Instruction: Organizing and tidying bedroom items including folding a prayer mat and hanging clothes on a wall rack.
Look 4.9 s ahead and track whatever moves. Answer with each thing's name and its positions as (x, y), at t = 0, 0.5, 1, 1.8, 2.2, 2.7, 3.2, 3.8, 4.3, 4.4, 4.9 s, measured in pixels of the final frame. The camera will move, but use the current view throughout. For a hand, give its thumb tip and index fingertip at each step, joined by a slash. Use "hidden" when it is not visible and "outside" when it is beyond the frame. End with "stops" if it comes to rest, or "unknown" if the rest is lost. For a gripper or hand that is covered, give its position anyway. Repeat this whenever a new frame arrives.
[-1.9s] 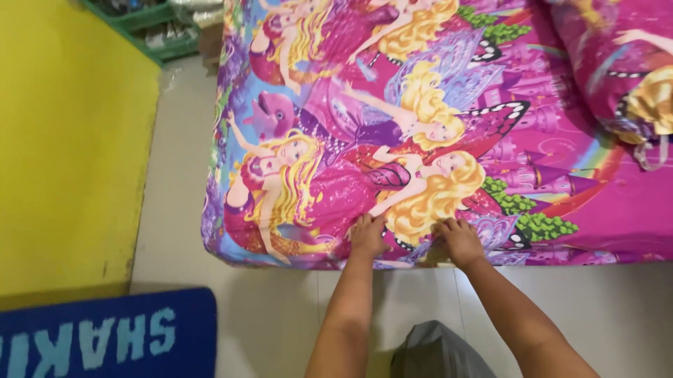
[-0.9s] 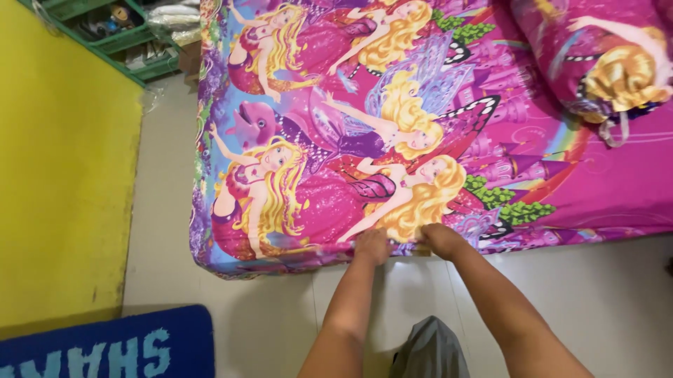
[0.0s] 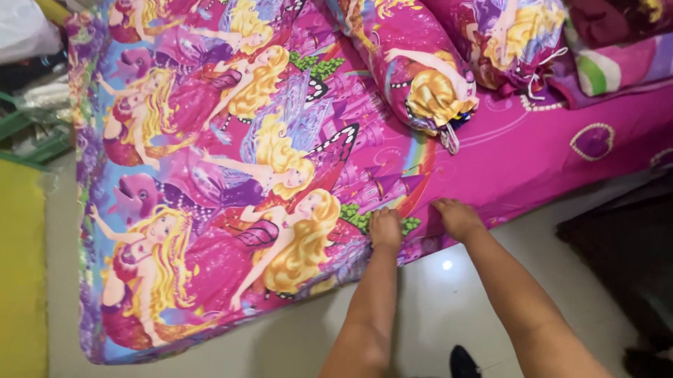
pink princess-print bedsheet: (294, 136) (324, 116) (340, 101) (385, 34) (425, 9) (453, 18) (448, 47) (446, 30) (457, 35) (451, 32) (423, 63)
left hand: (398, 222)/(395, 212) (409, 203)/(408, 199) (439, 196)/(431, 200) (537, 156)/(530, 132) (538, 137)/(532, 134) (582, 132)/(571, 121) (589, 118)/(574, 133) (584, 129)/(562, 147) (570, 160)/(553, 142) (553, 160)/(552, 137) (557, 164)/(552, 138)
right hand: (444, 217)/(434, 200) (450, 191)/(441, 187) (478, 190)/(472, 186) (578, 143)/(564, 127) (587, 133)/(579, 111) (606, 124)/(602, 110) (612, 128)/(604, 124) (603, 122)/(602, 121) (626, 126)/(634, 110) (626, 126)/(647, 106) (587, 164)/(598, 159)

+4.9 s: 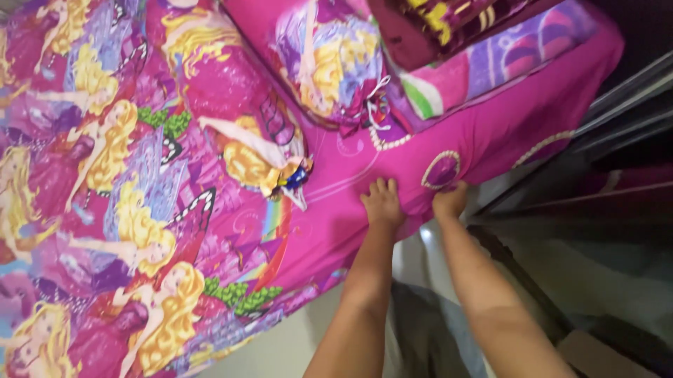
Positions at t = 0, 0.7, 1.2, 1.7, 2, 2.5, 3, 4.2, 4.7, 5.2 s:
pink princess-print bedsheet: (200, 178) (180, 228) (166, 241) (23, 278) (23, 278) (23, 278) (23, 278) (23, 278) hidden hidden
left hand: (397, 208)/(390, 183) (320, 274)/(320, 257) (290, 315)/(278, 296) (169, 342)/(147, 317) outside outside outside outside outside outside
right hand: (444, 189)/(455, 181) (338, 267)/(333, 260) (342, 286)/(328, 274) (250, 290)/(231, 271) (141, 293)/(120, 269) outside outside outside outside outside

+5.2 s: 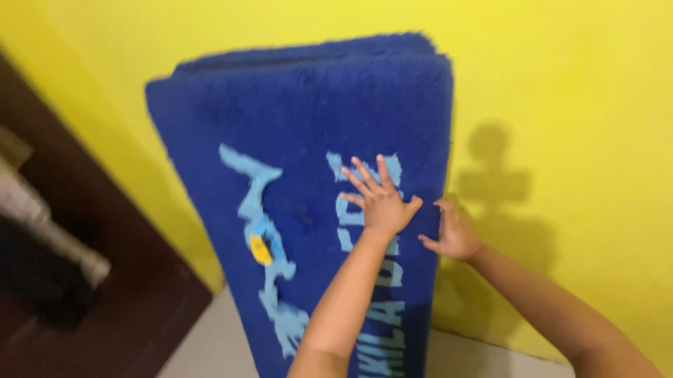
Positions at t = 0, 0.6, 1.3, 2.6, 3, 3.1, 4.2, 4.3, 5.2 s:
folded blue furry mat: (316, 220) (375, 226) (372, 206) (380, 182) (378, 187) (377, 191) (389, 187) (380, 184) (376, 195)
left hand: (418, 200)/(372, 159) (417, 199)/(362, 164) (427, 197)/(366, 179) (397, 214)/(348, 224) (393, 209)/(345, 223) (392, 208)/(343, 221) (409, 192)/(378, 204) (408, 193)/(379, 206) (415, 206)/(378, 217)
right hand: (421, 239)/(435, 201) (432, 231)/(430, 194) (435, 178)/(432, 158) (398, 173)/(397, 156) (396, 170)/(396, 159) (391, 168)/(394, 159) (392, 175)/(389, 170) (386, 178)/(386, 175) (415, 180)/(413, 173)

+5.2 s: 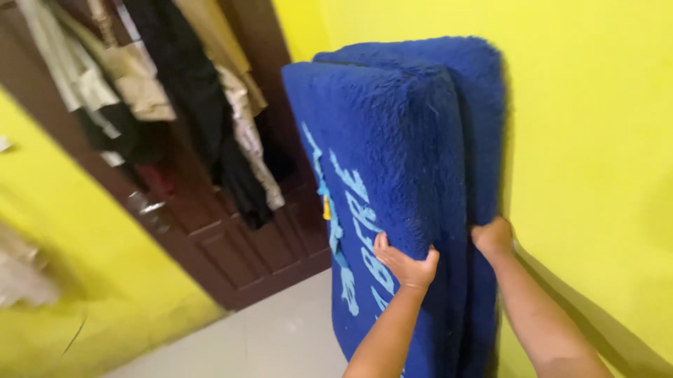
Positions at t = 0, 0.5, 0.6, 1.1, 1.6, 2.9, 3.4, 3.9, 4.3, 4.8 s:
folded blue furry mat: (400, 210) (366, 216) (369, 209) (383, 214) (383, 214) hidden hidden hidden hidden hidden
left hand: (429, 241)/(382, 227) (430, 255)/(385, 238) (432, 249)/(388, 232) (591, 332)/(570, 291) outside unknown
right hand: (475, 224)/(483, 218) (477, 285)/(498, 271) (490, 308)/(509, 291) outside outside unknown

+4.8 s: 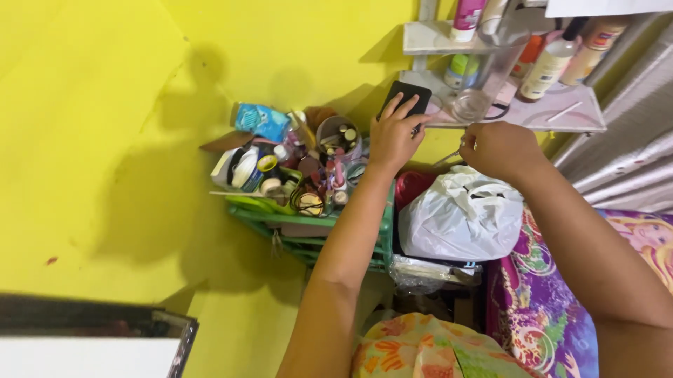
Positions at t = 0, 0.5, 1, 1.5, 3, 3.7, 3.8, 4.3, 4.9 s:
black wallet: (406, 103) (288, 114) (254, 146) (267, 158) (321, 118) stops
clear drinking glass: (482, 79) (482, 79) hidden hidden (486, 67) (530, 44) (526, 42) (505, 24) (506, 20)
left hand: (422, 129)/(428, 119) (313, 137)/(312, 128) (273, 166)/(256, 143) (283, 177)/(278, 160) (417, 80)/(420, 44) (527, 83)/(506, 19) (526, 83)/(503, 25) (509, 71)/(478, 13) (507, 73)/(464, 13)
right hand: (465, 151)/(473, 147) (318, 122)/(321, 105) (278, 145)/(280, 137) (296, 164)/(298, 150) (451, 104)/(448, 88) (507, 80)/(570, 29) (504, 79)/(566, 28) (481, 73)/(536, 20) (494, 72)/(548, 22)

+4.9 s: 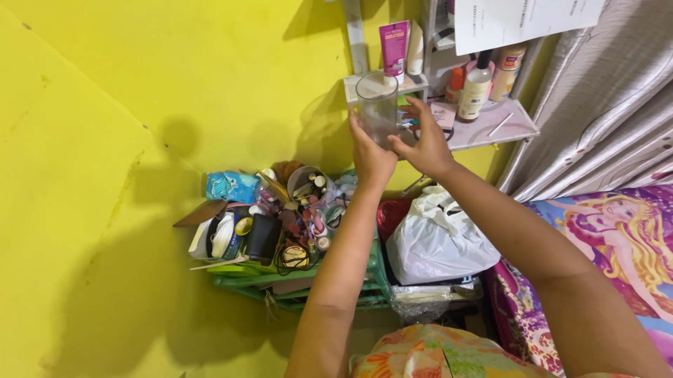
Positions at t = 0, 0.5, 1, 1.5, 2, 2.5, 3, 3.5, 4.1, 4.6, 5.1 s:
clear drinking glass: (377, 108) (378, 116) (397, 99) stops
pale bottle with black cap: (475, 90) (465, 90) (462, 76) (465, 81) (457, 78) (440, 63) (448, 64) stops
small pink box: (443, 114) (443, 114) (426, 107) (414, 101) (412, 117) (419, 122) (420, 102) (432, 98) (433, 97) (435, 102) hidden
white cotton swab: (501, 125) (501, 125) (501, 125) (501, 125) (501, 125) (501, 125) (501, 125) hidden hidden (479, 81) (471, 86)
left hand: (399, 137)/(348, 108) (405, 128)/(372, 103) (435, 113)/(427, 72) (429, 120)/(424, 103) (423, 118)/(417, 111) (426, 121)/(422, 115) (432, 112)/(429, 104) (430, 119)/(434, 100) (431, 116)/(433, 98) (435, 119)/(435, 103) (439, 103)/(447, 86)
right hand: (390, 139)/(409, 96) (441, 106)/(462, 70) (438, 90)/(468, 55) (440, 98)/(461, 70) (431, 92)/(448, 65) (413, 81)/(438, 52) (433, 79)/(443, 63) (439, 102)/(441, 94) (440, 104)/(445, 89) (474, 91)/(473, 74) (474, 84)/(471, 76)

